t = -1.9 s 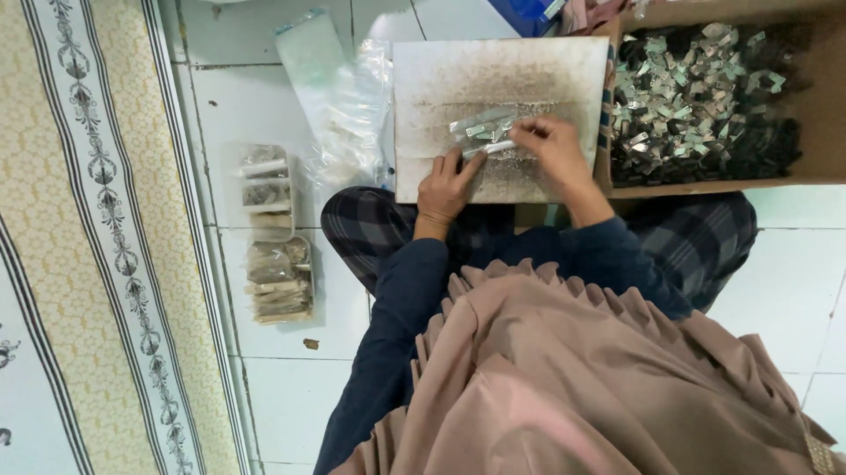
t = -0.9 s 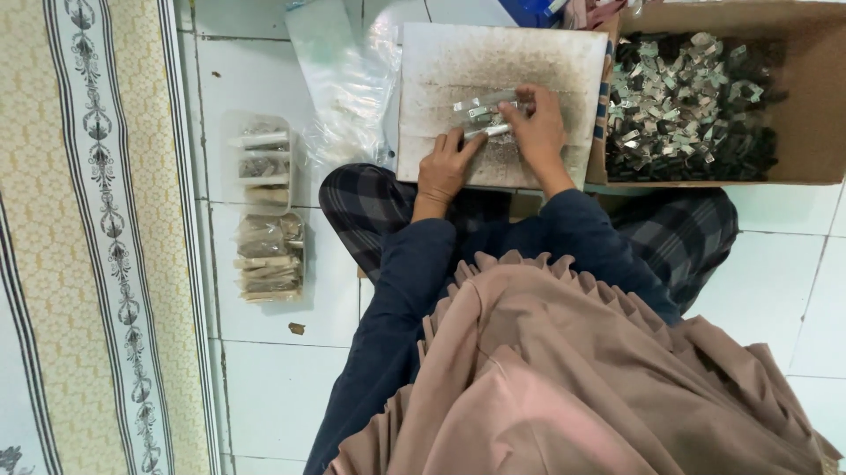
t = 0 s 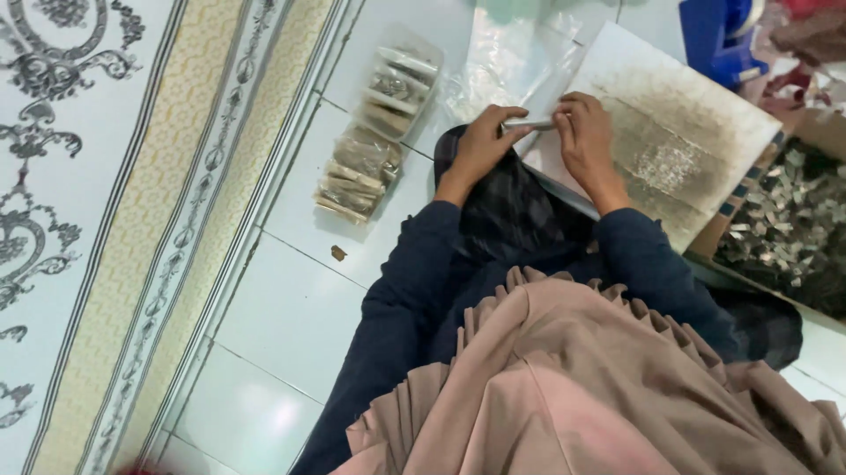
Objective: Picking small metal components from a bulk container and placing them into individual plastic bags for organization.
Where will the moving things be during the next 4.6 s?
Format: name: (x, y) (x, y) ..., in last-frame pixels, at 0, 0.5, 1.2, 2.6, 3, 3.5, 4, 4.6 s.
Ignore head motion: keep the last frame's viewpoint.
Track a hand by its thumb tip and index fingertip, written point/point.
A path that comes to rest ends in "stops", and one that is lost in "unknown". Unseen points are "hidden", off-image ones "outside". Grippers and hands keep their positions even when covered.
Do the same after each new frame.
small clear bag of metal pieces: (531, 123) (373, 109) (390, 96) stops
brown patterned cloth: hidden hidden hidden outside (679, 194) (628, 163) (675, 195) (659, 146)
left hand: (529, 130)/(525, 115) (361, 102)/(354, 100) (484, 84)/(486, 65) (713, 153)/(718, 150) (685, 173)/(697, 171) (666, 149)/(700, 128) (689, 193)/(692, 162) (666, 172)/(665, 165)
right hand: (557, 112)/(558, 113) (392, 112)/(386, 92) (509, 86)/(514, 63) outside outside (699, 198)/(689, 172) (729, 171)/(685, 163) (750, 181)/(727, 160)

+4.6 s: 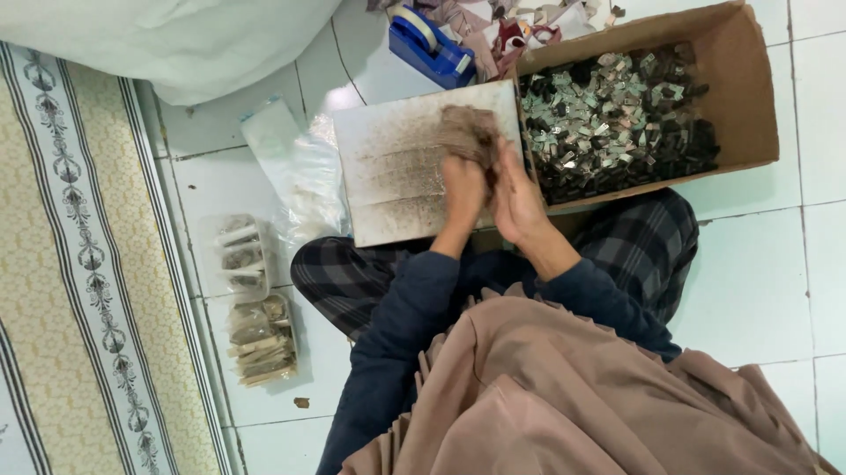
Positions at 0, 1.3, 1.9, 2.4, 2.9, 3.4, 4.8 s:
brown patterned cloth: (468, 136) hidden (459, 21) stops
handful of small metal plates: hidden hidden hidden hidden (537, 157) (534, 143) (553, 148)
left hand: (479, 159)/(478, 150) (499, 78)/(494, 45) (531, 171)/(533, 155) (524, 171)/(520, 146) (529, 163)/(529, 142) (529, 149)/(533, 129) (530, 128)/(543, 129)
right hand: (510, 145)/(497, 130) (568, 11)/(564, 17) (583, 139)/(584, 122) (549, 161)/(560, 126) (542, 161)/(539, 154) (557, 153)/(544, 137) (585, 121)/(573, 104)

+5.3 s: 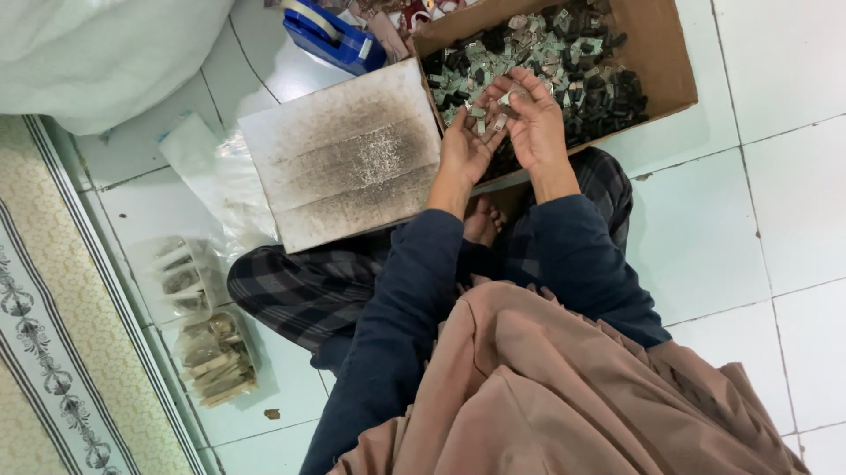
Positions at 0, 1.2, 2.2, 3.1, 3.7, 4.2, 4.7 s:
handful of small metal plates: (494, 113) (448, 122) (308, 184) stops
left hand: (462, 107)/(483, 105) (426, 117)/(446, 100) (330, 135)/(365, 106) (461, 115)/(458, 119) (443, 116)/(447, 112) (442, 114)/(437, 111) (443, 113)/(457, 103)
right hand: (515, 95)/(515, 72) (462, 110)/(450, 98) (409, 113)/(395, 107) (474, 137)/(488, 107) (476, 135)/(474, 106) (471, 143)/(469, 119) (487, 141)/(484, 126)

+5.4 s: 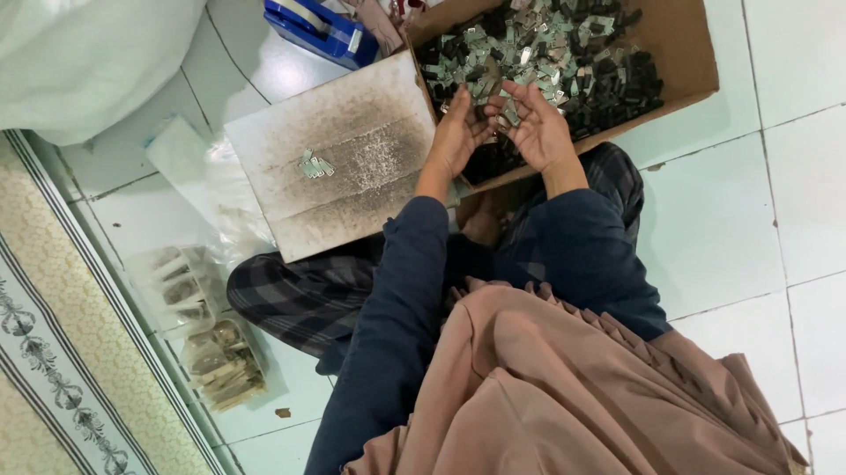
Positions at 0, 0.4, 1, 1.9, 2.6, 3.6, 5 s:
handful of small metal plates: (504, 113) (508, 113) (509, 95) (451, 104) (319, 139) stops
left hand: (465, 93)/(468, 82) (467, 106)/(469, 90) (481, 96)/(499, 79) (414, 101)/(439, 75) (268, 161)/(293, 128) (455, 95)/(462, 92) (457, 85)/(478, 81)
right hand: (536, 84)/(504, 85) (565, 77)/(516, 72) (517, 111)/(529, 51) (481, 84)/(478, 55) (355, 107)/(339, 105) (484, 124)/(489, 94) (494, 105)/(488, 87)

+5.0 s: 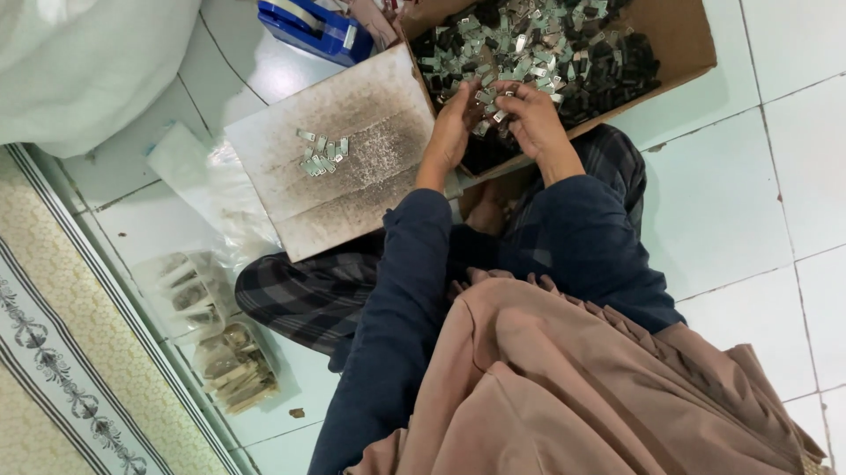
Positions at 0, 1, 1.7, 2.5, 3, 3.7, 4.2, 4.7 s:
handful of small metal plates: (490, 107) (494, 102) (490, 104) (508, 105) (502, 108) (352, 173) stops
left hand: (463, 85)/(483, 79) (475, 107)/(484, 83) (455, 94)/(478, 81) (492, 102)/(490, 88) (485, 107)/(480, 90) (321, 164)/(315, 143) (500, 102)/(498, 96) (478, 134)/(473, 119)
right hand: (502, 102)/(494, 85) (506, 104)/(494, 82) (512, 115)/(488, 80) (522, 74)/(499, 83) (516, 72)/(491, 85) (366, 109)/(359, 109) (524, 80)/(521, 65) (498, 127)/(491, 112)

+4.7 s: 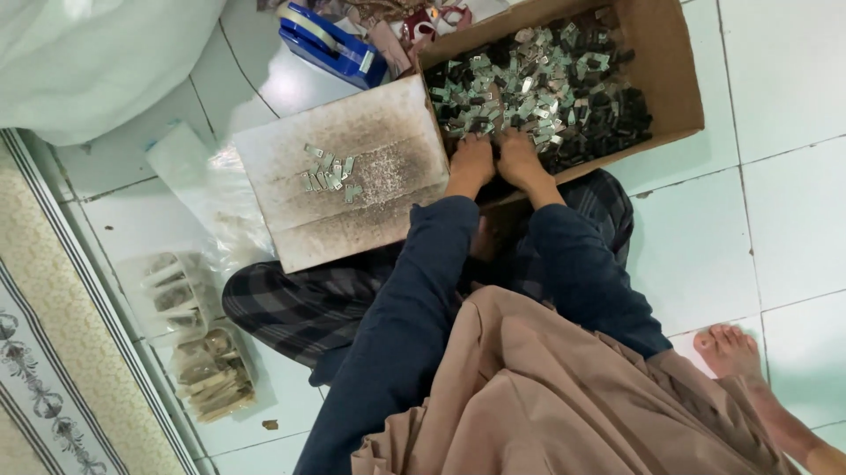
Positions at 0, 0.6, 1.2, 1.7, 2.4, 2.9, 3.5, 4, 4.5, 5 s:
left hand: (484, 161)/(482, 146) (498, 132)/(497, 106) (499, 139)/(500, 103) (488, 130)/(489, 110) (488, 127)/(489, 101) (504, 133)/(503, 119) (499, 135)/(504, 114) (496, 135)/(500, 109) (499, 140)/(504, 114) (498, 142)/(500, 114)
right hand: (506, 157)/(500, 141) (525, 133)/(524, 119) (529, 119)/(519, 119) (539, 117)/(526, 116) (541, 117)/(527, 116) (514, 151)/(507, 128) (521, 153)/(506, 123) (528, 141)/(520, 108) (529, 144)/(522, 102) (517, 143)/(513, 106)

